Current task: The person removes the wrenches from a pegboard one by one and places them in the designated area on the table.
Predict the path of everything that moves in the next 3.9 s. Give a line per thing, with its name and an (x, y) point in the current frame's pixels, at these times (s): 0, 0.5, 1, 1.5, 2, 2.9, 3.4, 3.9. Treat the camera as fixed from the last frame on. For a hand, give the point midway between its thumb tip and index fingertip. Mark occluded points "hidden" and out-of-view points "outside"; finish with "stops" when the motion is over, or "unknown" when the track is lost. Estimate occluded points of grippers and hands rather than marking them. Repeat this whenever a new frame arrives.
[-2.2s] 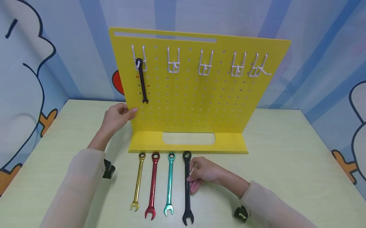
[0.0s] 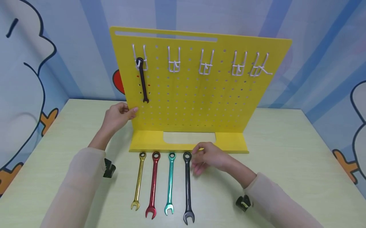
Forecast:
right hand: (191, 154) (191, 147) (189, 141) (184, 135) (177, 129) (168, 117) (159, 108) (153, 99)

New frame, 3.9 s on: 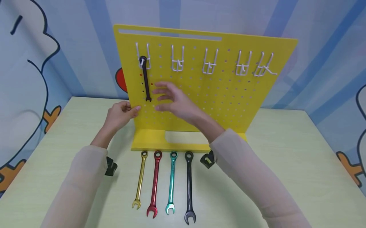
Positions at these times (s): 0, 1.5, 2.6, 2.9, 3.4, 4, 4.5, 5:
small purple wrench: (146, 79) (146, 79) (145, 86) (147, 90) (147, 93) (148, 94) (149, 94) (153, 95)
right hand: (156, 98) (150, 88) (148, 88) (149, 93) (148, 95) (149, 96) (150, 96) (153, 97)

